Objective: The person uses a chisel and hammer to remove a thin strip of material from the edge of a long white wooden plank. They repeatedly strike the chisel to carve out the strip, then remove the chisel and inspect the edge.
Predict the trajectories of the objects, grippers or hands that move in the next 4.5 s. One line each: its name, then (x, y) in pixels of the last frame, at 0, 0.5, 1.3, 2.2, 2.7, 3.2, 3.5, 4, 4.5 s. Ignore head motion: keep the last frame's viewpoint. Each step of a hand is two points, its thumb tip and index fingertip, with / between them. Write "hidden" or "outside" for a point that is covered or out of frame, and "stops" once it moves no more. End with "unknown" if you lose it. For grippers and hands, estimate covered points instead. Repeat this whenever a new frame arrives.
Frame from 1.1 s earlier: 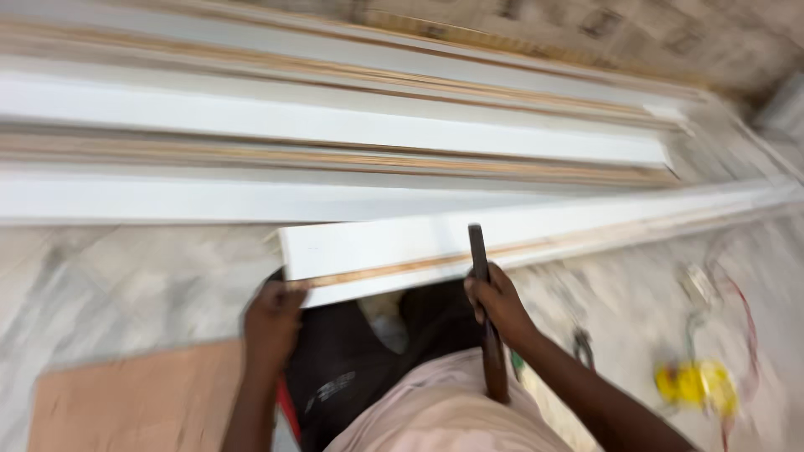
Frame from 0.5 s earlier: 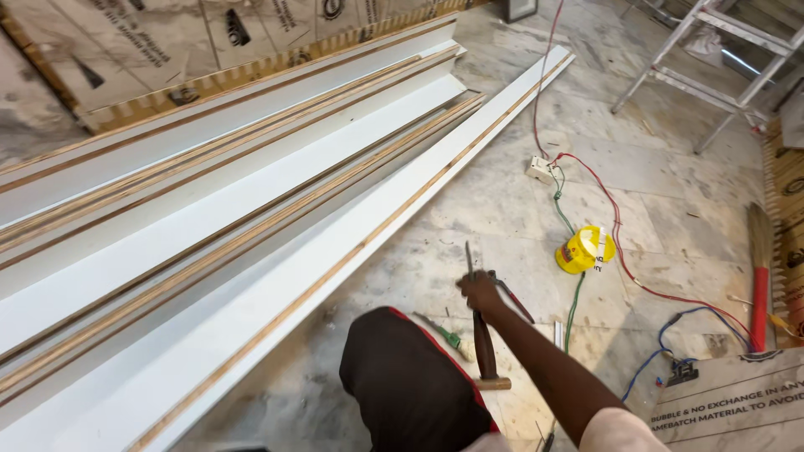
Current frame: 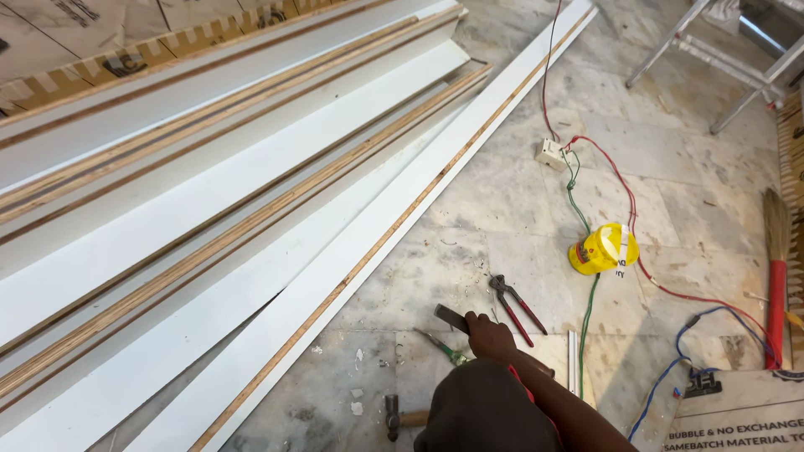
long white plank with wooden strip: (377, 239) (358, 239) (342, 267) (325, 260) (330, 253) (299, 292) (273, 301) (274, 295) (231, 321)
chisel with wooden handle: (494, 340) (484, 334) (483, 335) (448, 323) stops
left hand: outside/(139, 418) (216, 434)/(180, 363) (218, 449)/(166, 391) (166, 450)/(160, 434) (191, 445)/(193, 418) outside/(146, 440) outside/(52, 433) (176, 373)/(171, 361) (123, 393)/(124, 373)
right hand: (471, 332)/(471, 323) (464, 348)/(468, 330) (478, 360)/(482, 341) (417, 275)/(406, 228) (401, 245)/(387, 213) (352, 241)/(353, 238) (296, 287)/(295, 278) (332, 265)/(320, 235) (348, 247)/(346, 236)

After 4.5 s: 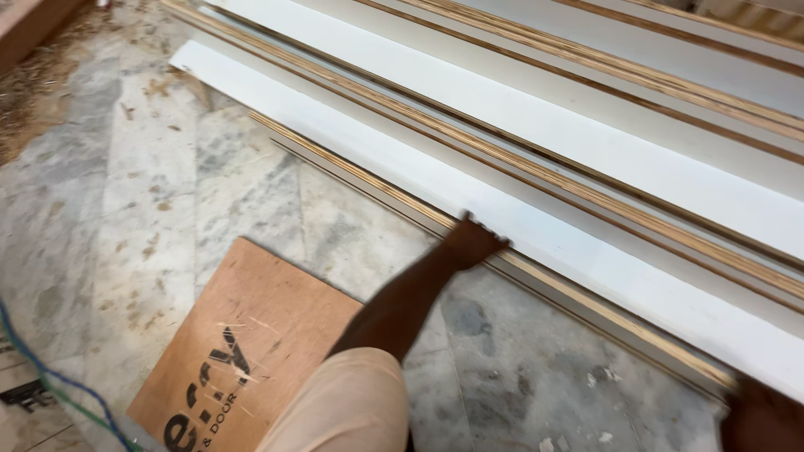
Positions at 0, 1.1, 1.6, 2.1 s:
long white plank with wooden strip: (572, 301) (643, 355) (612, 334) (604, 325)
left hand: (495, 249)/(507, 243) (458, 252)/(469, 250) unknown
right hand: (755, 415)/(773, 407) (713, 403)/(731, 386) (605, 356)/(640, 325) (592, 350)/(629, 321)

